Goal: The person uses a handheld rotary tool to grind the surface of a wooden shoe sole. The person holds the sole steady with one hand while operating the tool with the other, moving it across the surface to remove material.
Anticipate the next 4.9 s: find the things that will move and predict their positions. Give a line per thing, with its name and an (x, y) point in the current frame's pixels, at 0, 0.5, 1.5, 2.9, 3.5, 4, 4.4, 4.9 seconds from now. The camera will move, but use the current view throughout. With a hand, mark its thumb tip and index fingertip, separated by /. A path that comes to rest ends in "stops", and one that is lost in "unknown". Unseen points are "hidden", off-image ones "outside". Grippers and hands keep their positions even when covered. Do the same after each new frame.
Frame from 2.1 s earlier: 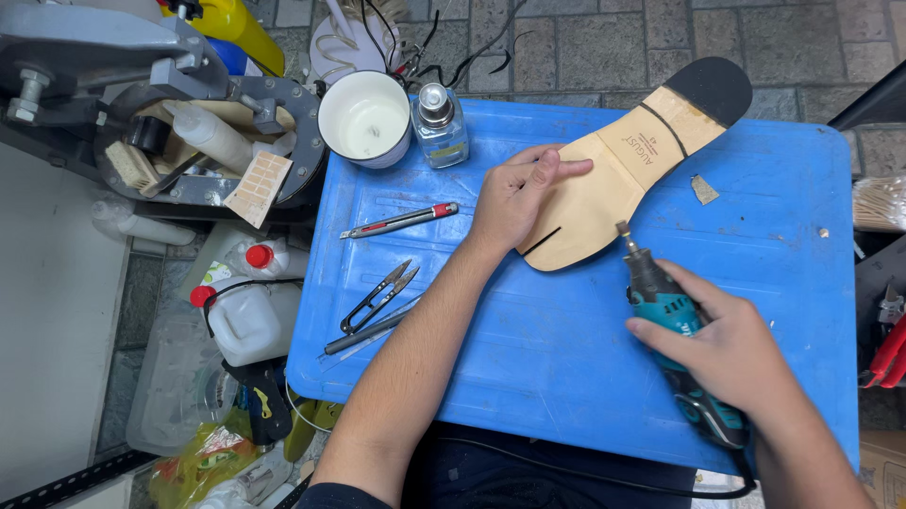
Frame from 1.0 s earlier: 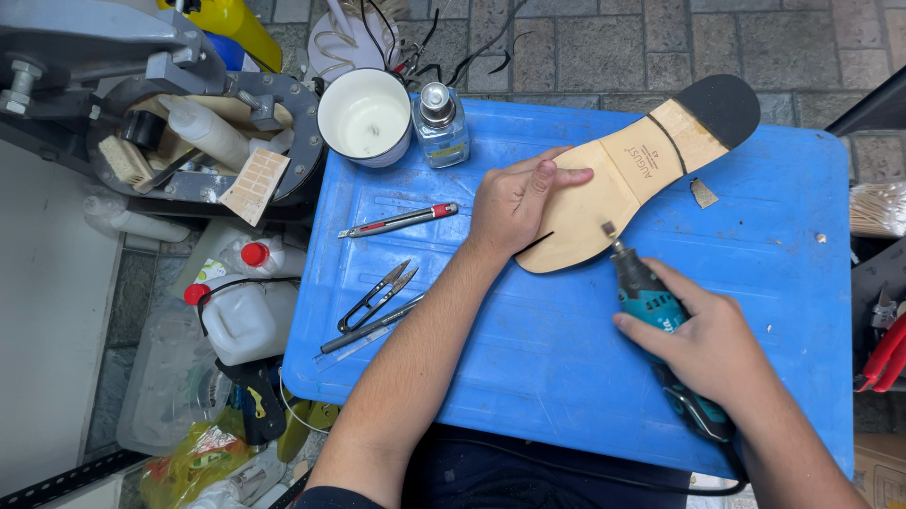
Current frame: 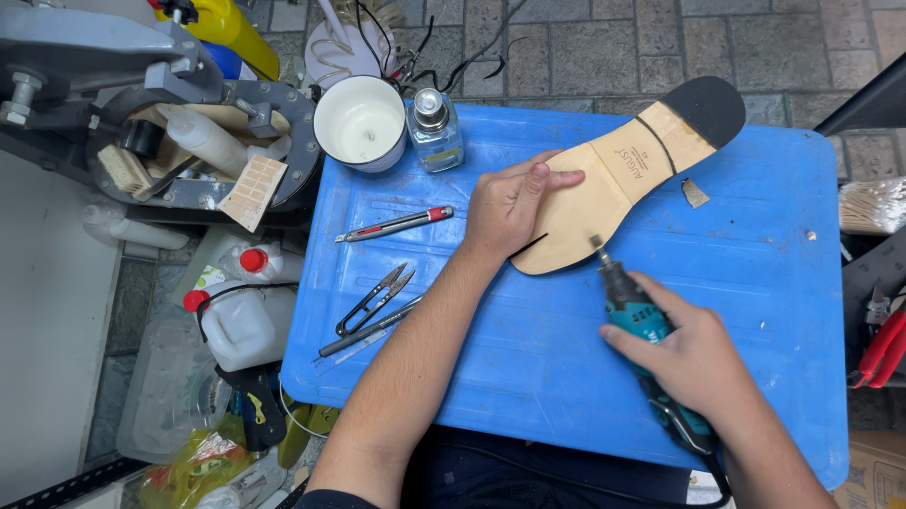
teal corded rotary tool: (653, 349) (653, 347) (639, 353) (666, 331) (685, 321) (672, 324) stops
left hand: (547, 163)/(575, 172) (547, 164)/(574, 172) (547, 164)/(573, 172) (555, 168)/(574, 169) stops
right hand: (606, 334)/(629, 274) (610, 326)/(634, 270) (594, 332)/(617, 272) (620, 315)/(644, 260) (640, 304)/(663, 248) (630, 309)/(648, 252) stops

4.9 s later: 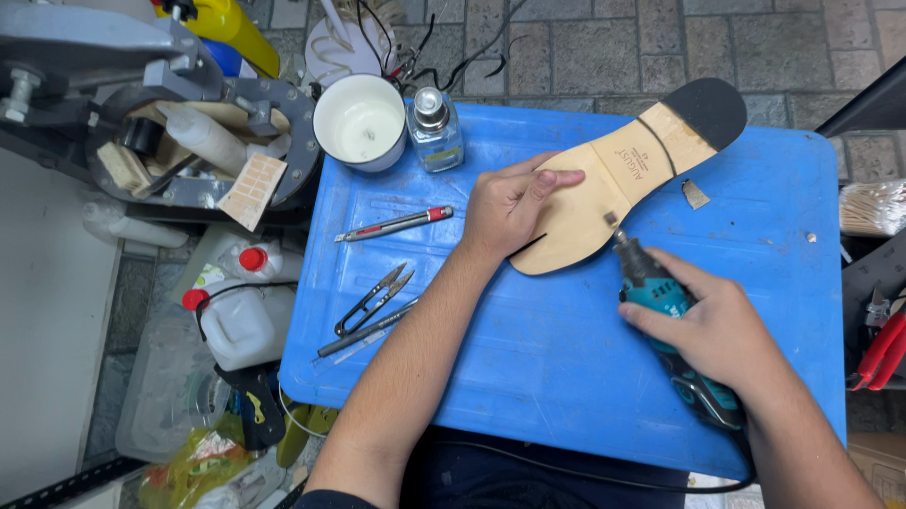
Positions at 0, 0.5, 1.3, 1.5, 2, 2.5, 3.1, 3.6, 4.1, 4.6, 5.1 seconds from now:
teal corded rotary tool: (672, 327) (675, 320) (658, 337) (666, 328) (657, 344) (666, 336) (639, 350) (658, 343) (646, 351) stops
right hand: (624, 309)/(645, 250) (627, 305)/(643, 253) (613, 320)/(633, 260) (619, 315)/(642, 262) (609, 326)/(627, 265) (617, 318)/(642, 268) (591, 335)/(613, 281) (608, 325)/(633, 269) (598, 333)/(618, 277) stops

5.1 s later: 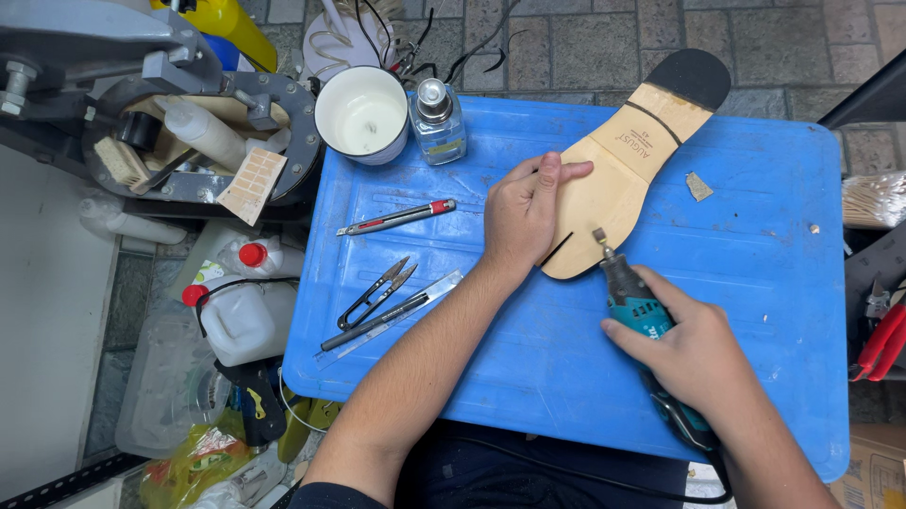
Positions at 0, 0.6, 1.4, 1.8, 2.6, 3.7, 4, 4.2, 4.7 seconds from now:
teal corded rotary tool: (654, 345) (649, 351) (641, 350) (660, 343) (689, 319) (677, 311) (681, 310) (684, 305) (675, 316)
right hand: (604, 326)/(630, 276) (604, 337)/(626, 283) (594, 334)/(617, 281) (613, 326)/(636, 271) (647, 304)/(666, 245) (631, 293)/(654, 237) (634, 294)/(656, 237) (637, 290)/(661, 233) (632, 301)/(653, 244)

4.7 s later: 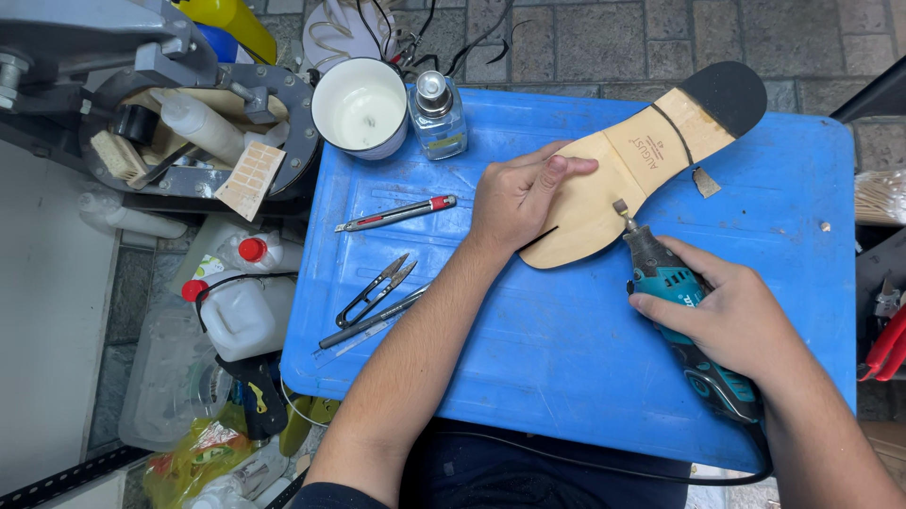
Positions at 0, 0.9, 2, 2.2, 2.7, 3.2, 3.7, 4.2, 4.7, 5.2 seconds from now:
teal corded rotary tool: (682, 317) (684, 316) (675, 322) (672, 328) (653, 351) (664, 348) (663, 353) (655, 366) (645, 372) (632, 378)
left hand: (568, 157)/(589, 161) (561, 156)/(584, 160) (561, 157)/(584, 161) (563, 158)/(585, 163) (564, 160)/(588, 167) (553, 156)/(587, 163) (545, 164)/(588, 166) (541, 160)/(588, 162) (535, 159)/(586, 162) (533, 156)/(585, 162)
right hand: (638, 301)/(659, 242) (636, 300)/(662, 244) (629, 308)/(655, 254) (620, 312)/(650, 256) (603, 336)/(623, 272) (611, 328)/(642, 271) (609, 332)/(639, 276) (608, 347)/(632, 285) (596, 352)/(623, 285) (583, 362)/(603, 298)

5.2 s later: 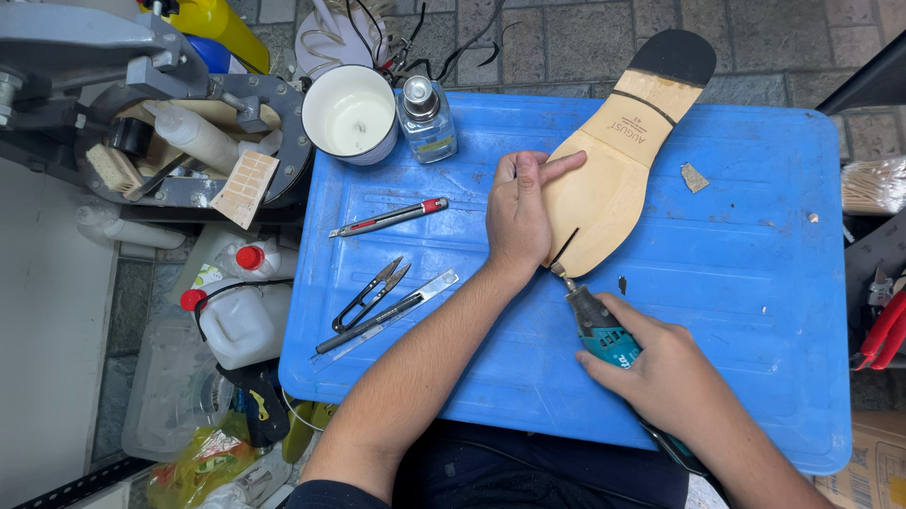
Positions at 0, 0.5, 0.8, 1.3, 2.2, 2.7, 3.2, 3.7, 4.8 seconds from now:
tan split-toe shoe with black heel: (619, 148) (619, 147) (617, 147) (613, 151) (624, 150) (646, 178) (644, 183) (602, 219) (591, 229)
teal corded rotary tool: (628, 372) (634, 365) (639, 362) (717, 293) (713, 265) (794, 258) (785, 260) (764, 264) (724, 294)
left hand: (524, 155)/(576, 159) (525, 155)/(576, 158) (524, 155)/(574, 158) (557, 156)/(576, 165) (575, 262)/(557, 246) (659, 336)/(641, 277) (630, 148)/(677, 123) (560, 264)/(619, 165) (566, 284)/(607, 172)
right hand: (580, 357)/(598, 293) (587, 350)/(608, 286) (588, 348)/(613, 287) (720, 274)/(688, 232) (739, 238)/(700, 199) (811, 232)/(785, 199) (785, 229)/(778, 192) (774, 231)/(752, 203) (668, 310)/(682, 238)

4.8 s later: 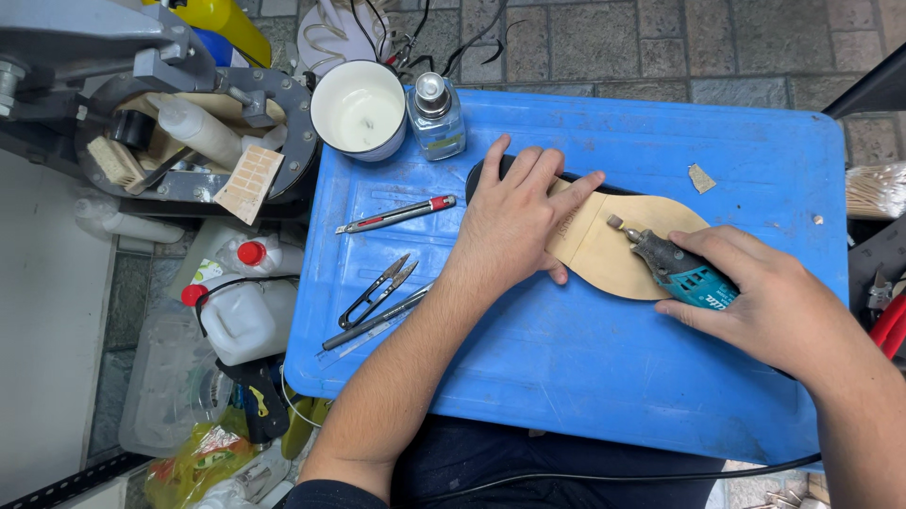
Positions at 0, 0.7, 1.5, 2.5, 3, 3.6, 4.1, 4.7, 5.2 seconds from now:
tan split-toe shoe with black heel: (583, 230) (587, 229) (588, 231) (591, 231) (589, 231) (590, 231) (588, 230) (589, 232) (587, 212)
teal corded rotary tool: (712, 297) (712, 297) (704, 311) (708, 311) (713, 303) (712, 303) (704, 312) (702, 321) (707, 309)
left hand: (558, 284)/(600, 174) (558, 286)/(602, 171) (552, 284)/(601, 176) (549, 285)/(600, 182) (550, 284)/(600, 182) (550, 284)/(601, 181) (550, 285)/(601, 181) (553, 285)/(601, 180) (576, 276)/(583, 160)
right hand: (657, 311)/(673, 240) (663, 315)/(672, 239) (660, 333)/(654, 254) (655, 324)/(663, 253) (669, 315)/(680, 243) (660, 316)/(674, 245) (661, 332)/(665, 261) (653, 340)/(661, 259) (690, 280)/(700, 250)

